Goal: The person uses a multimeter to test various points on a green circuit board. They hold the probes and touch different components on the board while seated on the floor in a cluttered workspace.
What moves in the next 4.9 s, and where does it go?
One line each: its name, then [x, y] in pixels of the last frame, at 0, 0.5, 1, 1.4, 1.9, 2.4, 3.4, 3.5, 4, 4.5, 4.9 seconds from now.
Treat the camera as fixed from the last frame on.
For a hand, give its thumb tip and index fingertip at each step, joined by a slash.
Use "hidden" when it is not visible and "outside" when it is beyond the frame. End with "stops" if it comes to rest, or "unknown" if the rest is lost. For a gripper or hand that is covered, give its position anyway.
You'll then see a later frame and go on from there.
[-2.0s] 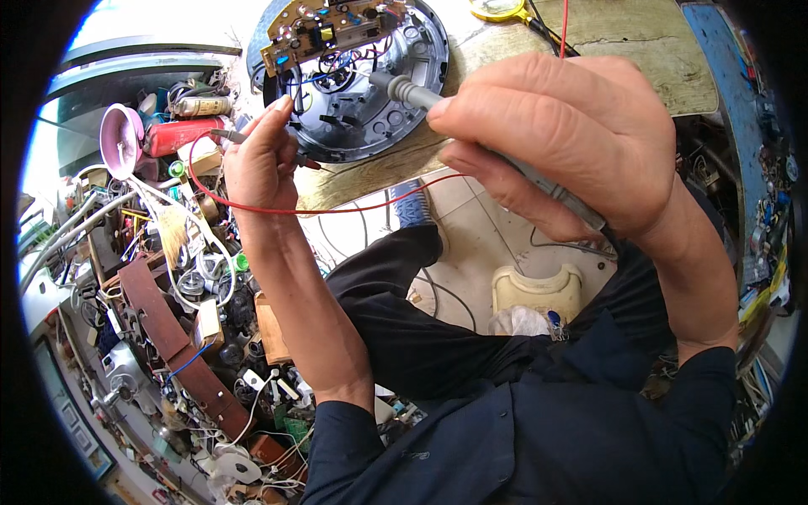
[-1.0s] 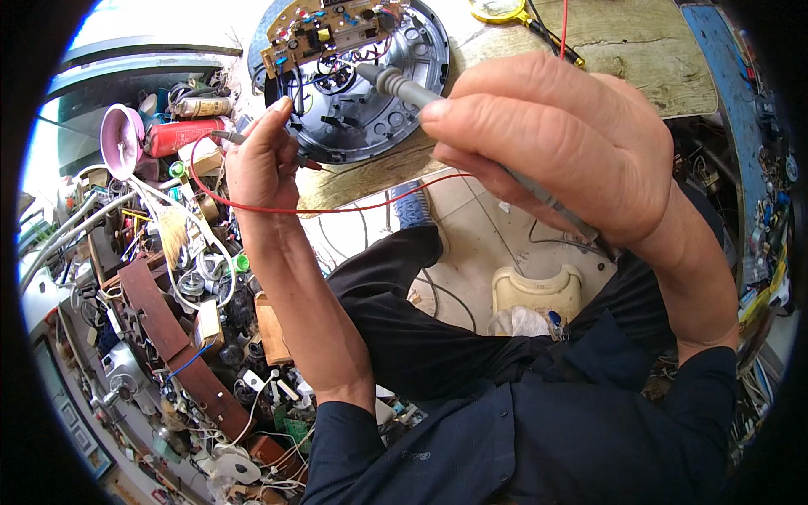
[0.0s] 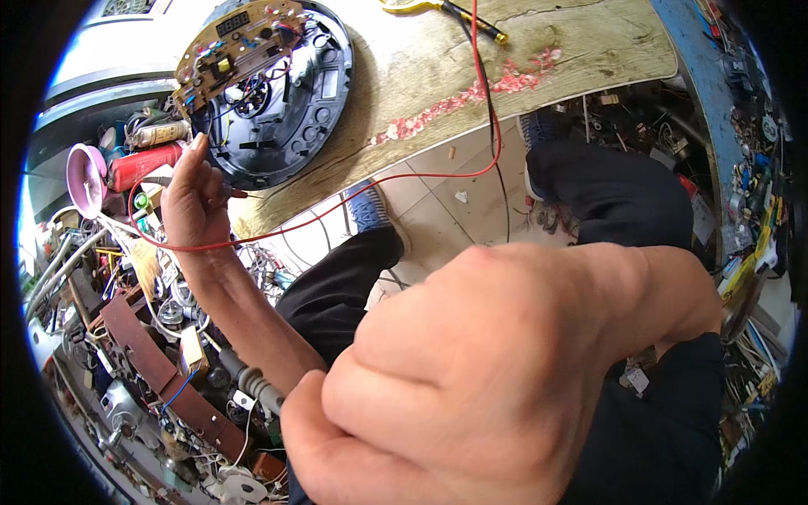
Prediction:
grey multimeter probe with red lead: [164, 182] [176, 179] [177, 182] [186, 177] [225, 181] [254, 182] [265, 172] [243, 184] [40, 309] [101, 206] [100, 193]
grey multimeter probe with black lead: [273, 399] [327, 423] [364, 393] [356, 321] [350, 313] [360, 305] [366, 282] [365, 279] [284, 185] [402, 69] [374, 121]
green and brown circuit board: [237, 50] [238, 50] [233, 55] [233, 54] [294, 80] [303, 85] stops
left hand: [197, 138]/[192, 159] [202, 134]/[195, 161] [207, 138]/[218, 134] [216, 132]/[218, 129] [251, 153]/[244, 147] [264, 166]/[258, 161] [276, 162]/[269, 157] [256, 167]/[253, 158] unknown
right hand: [347, 397]/[311, 412] [386, 446]/[355, 428] [417, 428]/[368, 396] [421, 329]/[363, 352] [406, 333]/[360, 334] [409, 327]/[363, 323] [414, 299]/[363, 296] [414, 296]/[366, 293] [347, 219]/[246, 206] [378, 91]/[381, 57] [362, 131]/[328, 111]

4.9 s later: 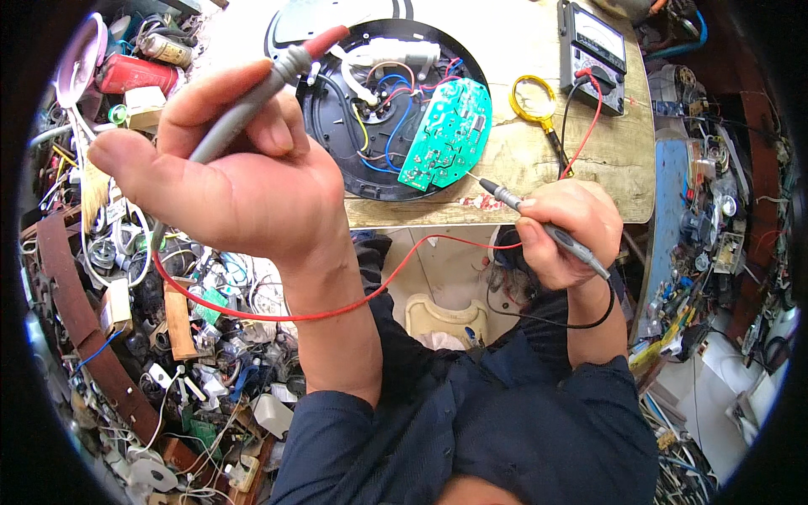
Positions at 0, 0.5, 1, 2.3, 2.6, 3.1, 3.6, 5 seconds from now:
grey multimeter probe with red lead: [250, 106] [243, 95] [270, 79] [292, 67] [292, 70] [282, 72] [277, 73] [273, 75]
grey multimeter probe with black lead: [543, 227] [513, 239] [511, 241] [498, 233] [493, 232] [492, 233] [499, 231] [508, 229]
left hand: [88, 172]/[258, 51] [109, 128]/[250, 50] [124, 120]/[264, 46] [141, 86]/[308, 13] [141, 90]/[312, 12] [139, 93]/[295, 22] [136, 93]/[290, 27] [136, 93]/[288, 30]
right hand: [516, 218]/[526, 208] [491, 228]/[495, 221] [491, 233]/[495, 224] [479, 231]/[483, 216] [475, 230]/[479, 215] [475, 230]/[477, 216] [481, 227]/[485, 214] [489, 222]/[494, 206]

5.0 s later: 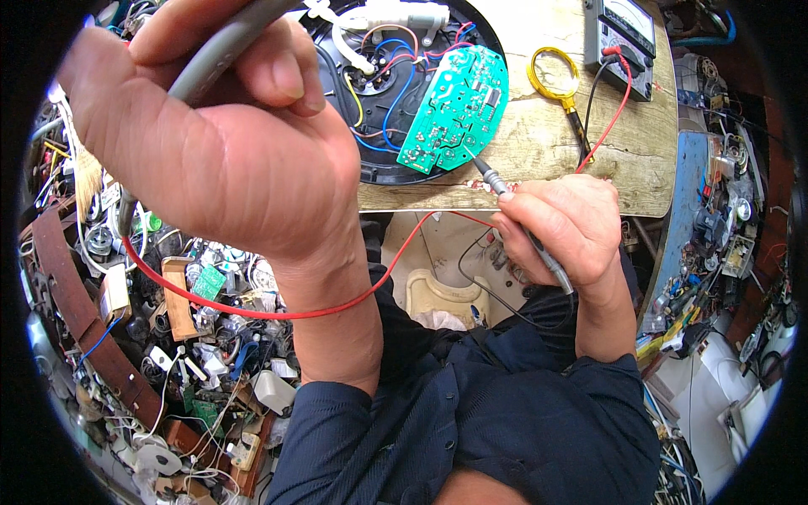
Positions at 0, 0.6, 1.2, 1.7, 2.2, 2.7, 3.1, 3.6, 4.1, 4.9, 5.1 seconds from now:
grey multimeter probe with red lead: [225, 48] [230, 45] [197, 64] [191, 73] [198, 67] [201, 65] [202, 65] [210, 58] [226, 49] [239, 44] [243, 43]
grey multimeter probe with black lead: [523, 223] [527, 227] [519, 233] [521, 234] [523, 233] [520, 227] [521, 223] [523, 223] [523, 220] [523, 209] [526, 207]
left hand: [72, 105]/outside [71, 103]/outside [47, 138]/outside unknown
right hand: [501, 212]/[509, 197] [504, 215]/[511, 205] [501, 221]/[505, 212] [501, 224]/[506, 214] [503, 220]/[508, 213] [504, 214]/[509, 205] [504, 212]/[509, 202] [504, 210]/[510, 200] [504, 209]/[510, 197] [506, 197]/[511, 185] [505, 194]/[512, 182]

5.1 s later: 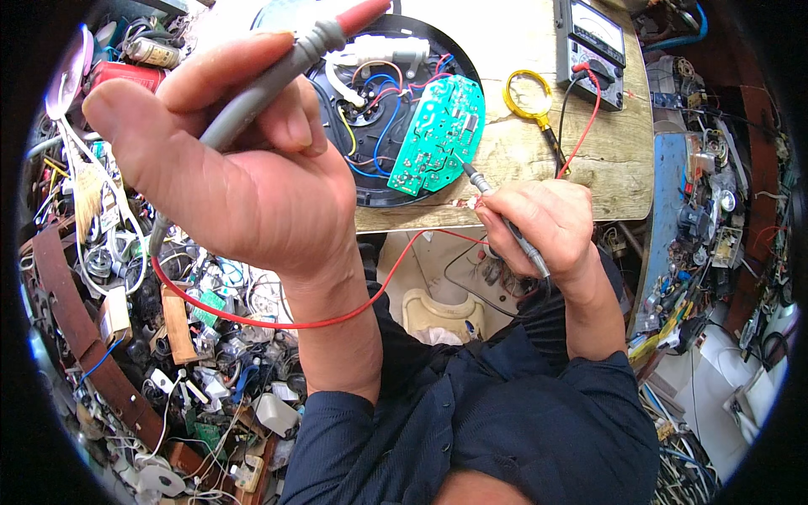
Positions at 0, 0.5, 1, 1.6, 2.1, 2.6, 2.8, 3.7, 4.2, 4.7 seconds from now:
grey multimeter probe with red lead: [263, 92] [249, 103] [250, 93] [251, 96] [263, 97] [272, 100] [275, 99] [255, 77] [336, 123] [351, 123]
grey multimeter probe with black lead: [505, 220] [503, 228] [500, 231] [539, 199] [613, 81] [604, 79] [605, 78] [687, 176] [540, 227] [528, 227]
left hand: [91, 126]/[277, 13] [73, 155]/[273, 35] [80, 159]/[262, 46] [89, 149]/[265, 52] [109, 152]/[257, 64] [122, 141]/[269, 68] [126, 143]/[274, 65] [189, 48]/[289, 45] [388, 118]/[376, 139] [405, 126]/[384, 143]
right hand: [486, 210]/[490, 198] [484, 221]/[490, 208] [482, 222]/[484, 213] [521, 208]/[538, 184] [593, 75]/[603, 67] [585, 69]/[600, 82] [587, 68]/[603, 81] [707, 175]/[685, 128] [518, 229]/[534, 207] [506, 222]/[517, 209]

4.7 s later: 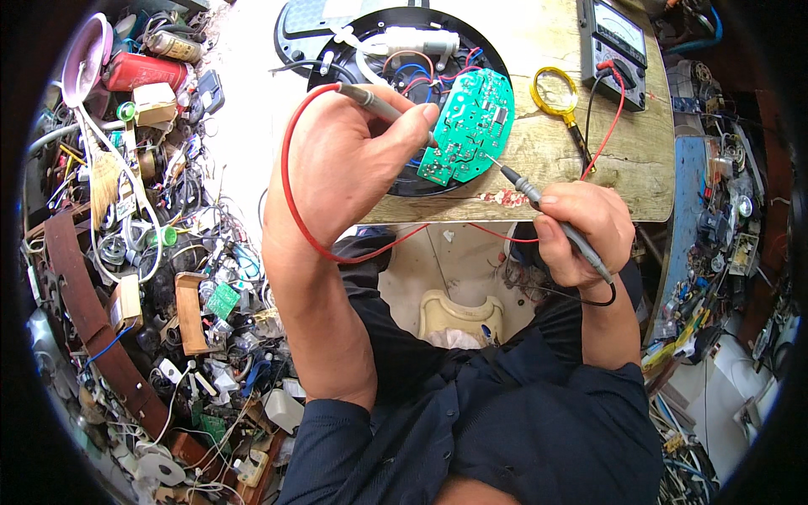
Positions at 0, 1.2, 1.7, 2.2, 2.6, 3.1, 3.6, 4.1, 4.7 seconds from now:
grey multimeter probe with red lead: [383, 109] [396, 99] [400, 99] stops
grey multimeter probe with black lead: [558, 220] [557, 225] [558, 226] [560, 227] [559, 226] [530, 225] [526, 221] [522, 219] [520, 216]
right hand: [536, 215]/[548, 200] [530, 218]/[546, 205] [534, 219]/[548, 206] [534, 219]/[550, 206] [532, 220]/[548, 206] [508, 221]/[516, 204] [505, 213]/[515, 204] [501, 211]/[512, 205] [497, 207]/[505, 200]

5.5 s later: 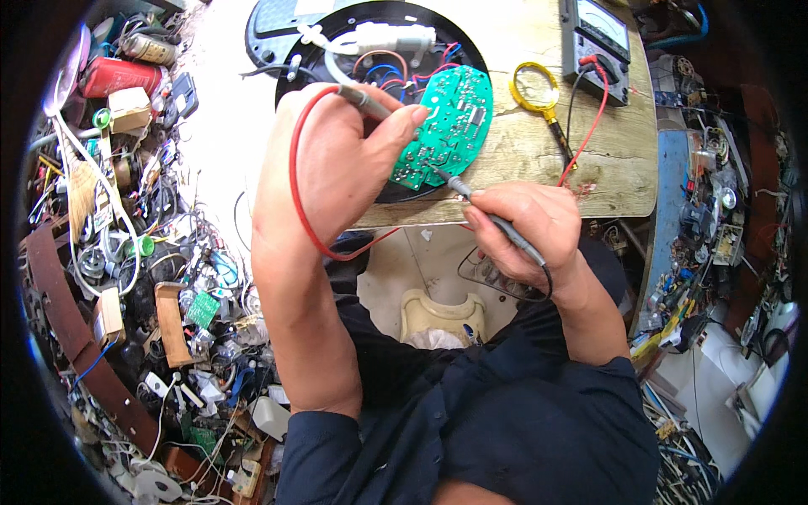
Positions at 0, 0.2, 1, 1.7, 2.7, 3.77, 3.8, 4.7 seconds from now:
grey multimeter probe with red lead: [375, 109] [374, 113] [370, 94] [372, 94] [376, 95] [387, 83] stops
left hand: [422, 114]/[395, 125] [421, 115]/[393, 126] [417, 99]/[388, 127] [417, 97]/[384, 129] [416, 101]/[387, 124] [421, 96]/[389, 109] [421, 95]/[390, 108] [426, 93]/[386, 124]

